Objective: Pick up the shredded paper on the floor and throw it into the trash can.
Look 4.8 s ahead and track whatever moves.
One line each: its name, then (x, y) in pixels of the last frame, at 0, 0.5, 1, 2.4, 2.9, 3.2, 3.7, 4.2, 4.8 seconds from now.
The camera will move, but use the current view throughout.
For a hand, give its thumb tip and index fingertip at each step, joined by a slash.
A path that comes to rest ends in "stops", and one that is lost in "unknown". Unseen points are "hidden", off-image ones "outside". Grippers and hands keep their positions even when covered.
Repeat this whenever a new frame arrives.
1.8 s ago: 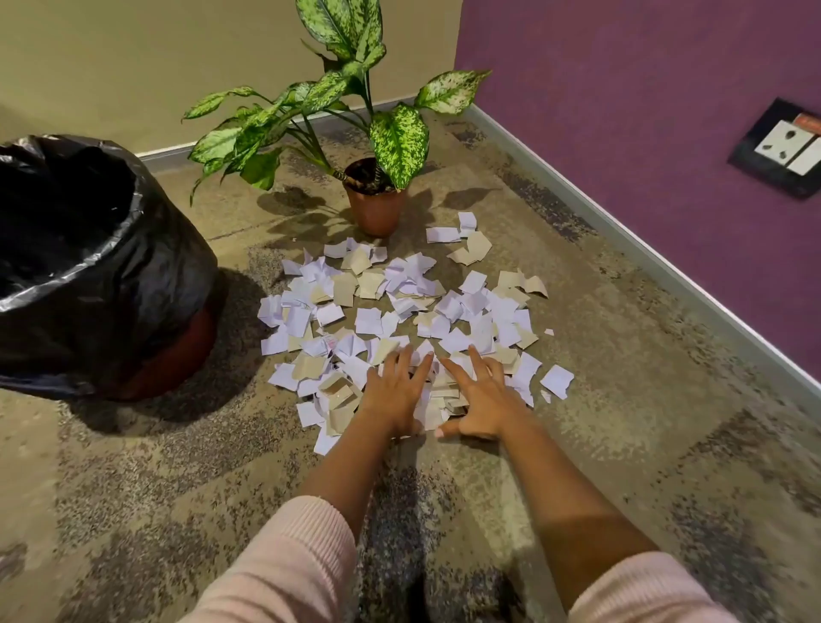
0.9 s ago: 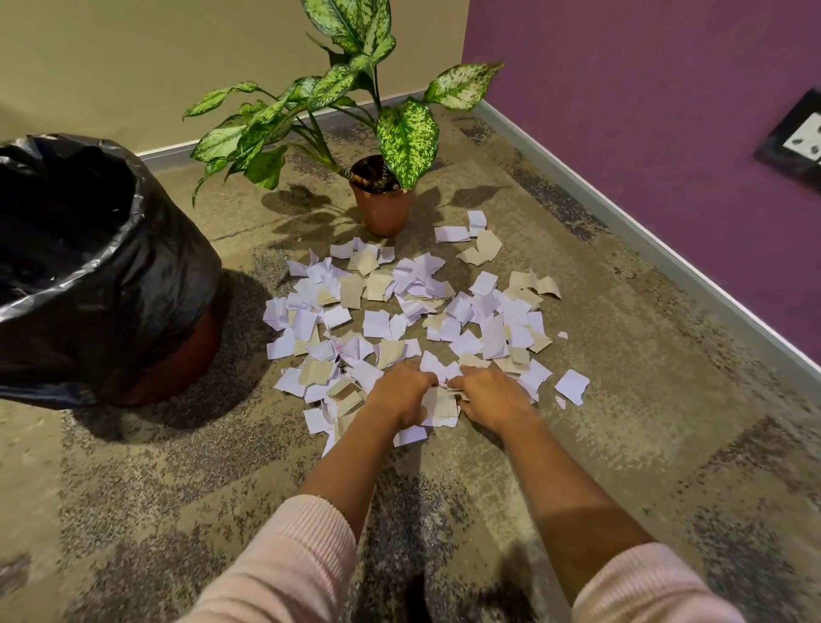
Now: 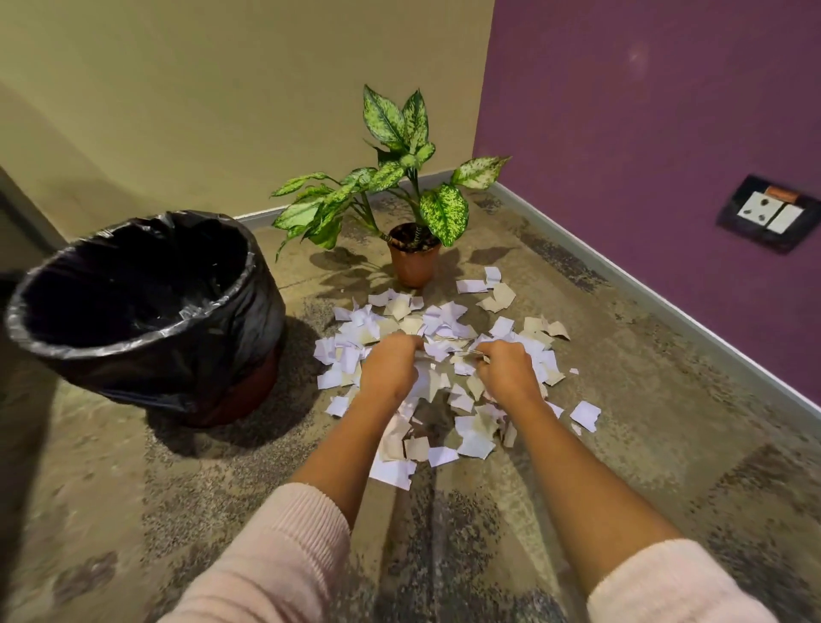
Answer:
bunch of torn paper scraps: (443, 357) (315, 257) (179, 252) hidden hidden hidden hidden hidden hidden
bunch of torn paper scraps: hidden hidden hidden (382, 424) (390, 434) (389, 427) (392, 414) (402, 414) (396, 367)
left hand: (399, 361)/(419, 350) (251, 257)/(278, 241) (134, 269)/(153, 247) (372, 333)/(376, 308) (392, 498)/(387, 400) (389, 479)/(380, 387) (383, 438)/(384, 394) (385, 411)/(396, 406) (376, 366)/(389, 363)
right hand: (483, 361)/(473, 354) (349, 262)/(332, 258) (206, 243)/(184, 234) (393, 344)/(388, 322) (402, 471)/(396, 401) (400, 477)/(392, 393) (399, 442)/(392, 392) (423, 410)/(411, 404) (416, 365)/(406, 360)

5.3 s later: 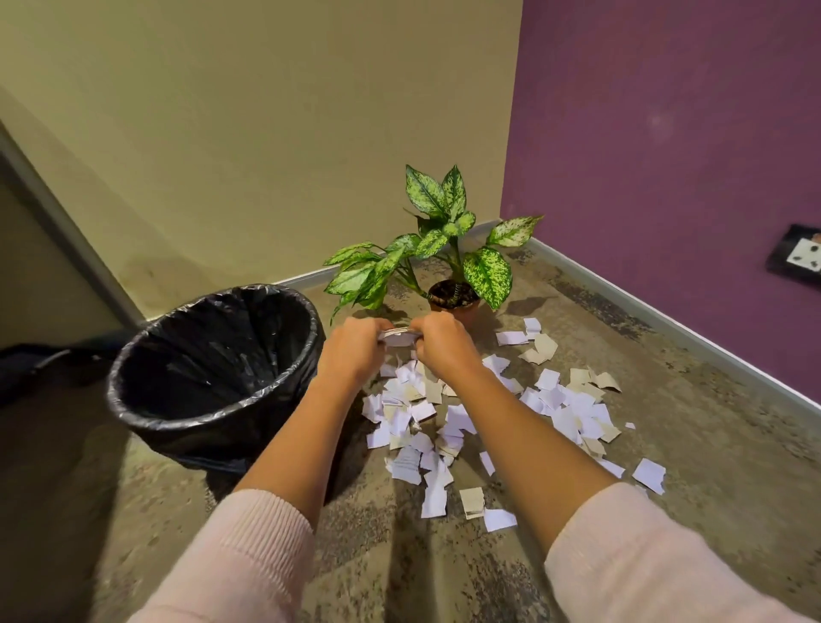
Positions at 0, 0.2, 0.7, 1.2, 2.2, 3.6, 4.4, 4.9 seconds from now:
bunch of torn paper scraps: (399, 338) (347, 305) (237, 316) (229, 328) (246, 379) hidden hidden hidden
bunch of torn paper scraps: (572, 412) (572, 412) (572, 412) (572, 412) (572, 412) (572, 412) (530, 469) (537, 429)
left hand: (373, 340)/(390, 329) (323, 313)/(347, 296) (227, 330)/(254, 312) (234, 347)/(237, 329) (372, 318)/(367, 312) (479, 491)/(479, 487) (532, 511)/(523, 459) (518, 455)/(526, 424)
right hand: (422, 337)/(408, 335) (373, 309)/(361, 306) (277, 320)/(270, 316) (250, 336)/(246, 316) (393, 314)/(385, 306) (511, 506)/(511, 493) (539, 489)/(527, 463) (553, 430)/(547, 417)

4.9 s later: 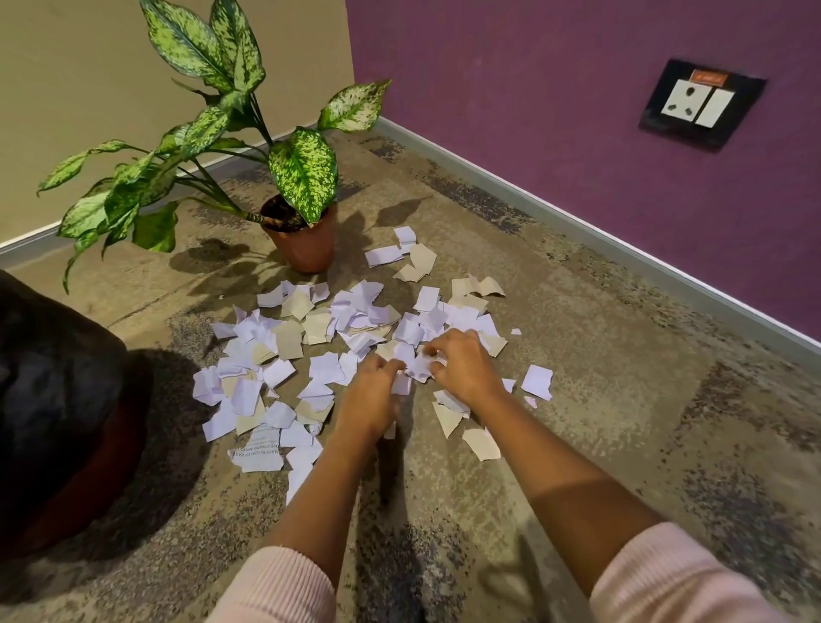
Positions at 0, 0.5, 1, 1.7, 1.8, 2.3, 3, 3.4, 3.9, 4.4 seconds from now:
bunch of torn paper scraps: (417, 364) (426, 345) (423, 360) (409, 410) (406, 413) (370, 378) (143, 291) outside outside outside
left hand: (399, 400)/(404, 360) (415, 390)/(412, 303) (411, 402)/(415, 332) (382, 413)/(392, 393) (378, 417)/(385, 403) (319, 401)/(332, 388) (38, 313)/(77, 284) outside outside outside
right hand: (434, 361)/(427, 347) (429, 354)/(441, 304) (417, 383)/(422, 329) (434, 425)/(410, 392) (432, 421)/(409, 399) (408, 402)/(393, 376) (219, 314)/(190, 287) outside outside outside

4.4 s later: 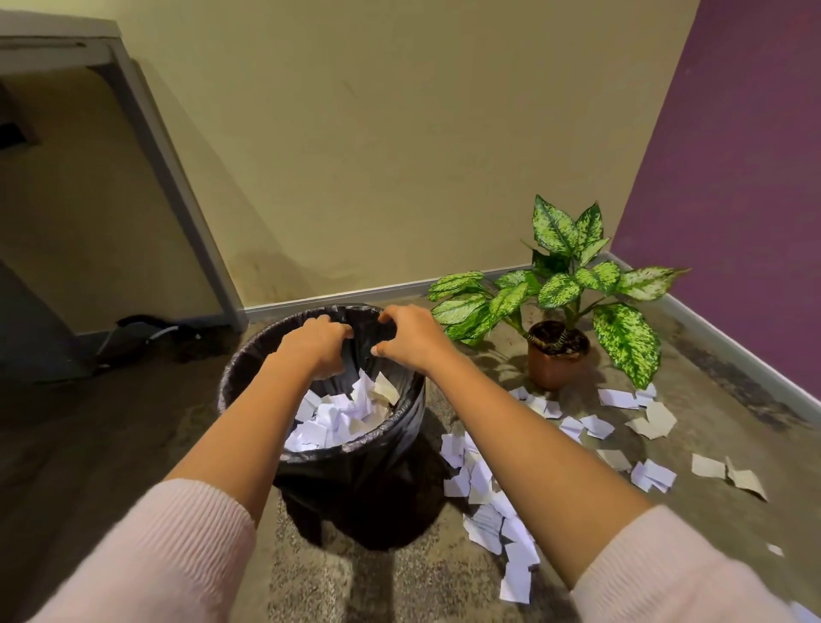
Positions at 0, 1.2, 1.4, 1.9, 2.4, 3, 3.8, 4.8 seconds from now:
small handful of paper scraps: hidden (648, 618) (649, 616) (640, 600) (628, 587) (695, 613) outside (702, 594)
left hand: (339, 364)/(351, 330) (630, 584)/(614, 528) outside/(640, 563) (633, 611)/(639, 580) (620, 604)/(620, 579) outside/(683, 599) outside/(730, 611) (682, 594)/(691, 589)
right hand: (371, 349)/(383, 318) (679, 569)/(683, 543) outside/(705, 573) outside/(712, 586) (746, 616)/(720, 602) outside/(756, 605) outside/(797, 608) outside

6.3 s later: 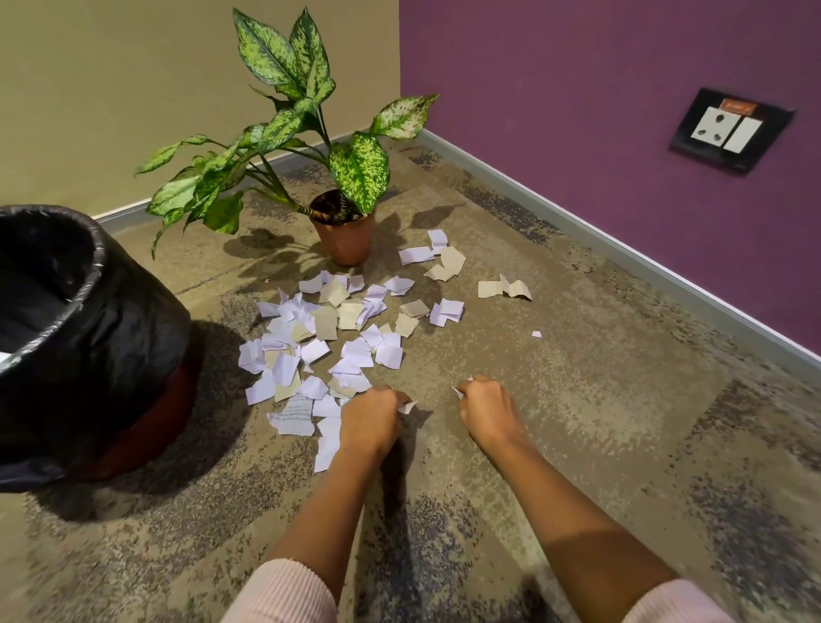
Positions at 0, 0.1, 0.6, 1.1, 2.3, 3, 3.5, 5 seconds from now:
small handful of paper scraps: (405, 407) (387, 393) (244, 279) outside hidden hidden hidden hidden
small handful of paper scraps: (459, 390) (448, 381) (284, 278) outside hidden hidden hidden hidden
bunch of torn paper scraps: (312, 352) (312, 352) (312, 352) (312, 352) (312, 352) (312, 352) (332, 345) (343, 372)
left hand: (388, 409)/(404, 399) (377, 397)/(389, 385) (203, 281)/(228, 262) outside (253, 292)/(258, 286) (382, 408)/(339, 351) (344, 388)/(305, 315) (339, 412)/(329, 333)
right hand: (470, 400)/(460, 394) (455, 389)/(447, 382) (288, 277)/(274, 271) outside (309, 281)/(277, 284) (445, 373)/(448, 350) (384, 337)/(395, 303) (345, 385)/(340, 336)

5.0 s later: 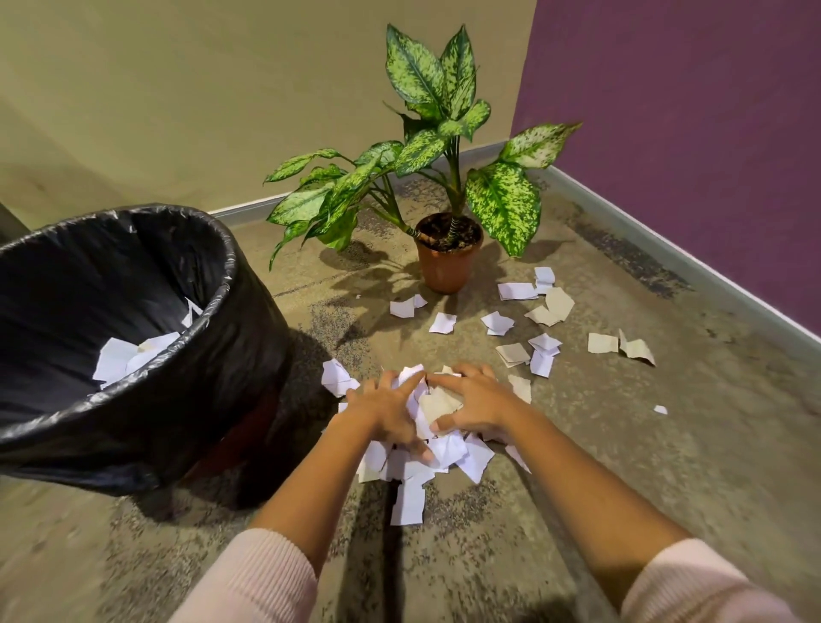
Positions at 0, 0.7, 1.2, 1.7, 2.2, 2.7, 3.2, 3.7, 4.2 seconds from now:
bunch of torn paper scraps: (430, 414) (432, 423) (432, 432) (438, 441) (416, 371) (231, 183) (73, 257) (121, 347) (121, 347)
left hand: (427, 464)/(422, 369) (416, 466)/(420, 394) (406, 443)/(420, 422) (391, 440)/(419, 427) (349, 365)/(384, 347) (141, 182)/(190, 178) (21, 270)/(66, 257) (57, 308)/(72, 287) (146, 252)/(146, 238)
right hand: (435, 432)/(432, 373) (449, 473)/(430, 395) (452, 453)/(426, 425) (477, 449)/(451, 427) (470, 376)/(433, 354) (294, 196)/(271, 173) (126, 255)/(87, 245) (88, 304)/(118, 234) (177, 247)/(192, 198)

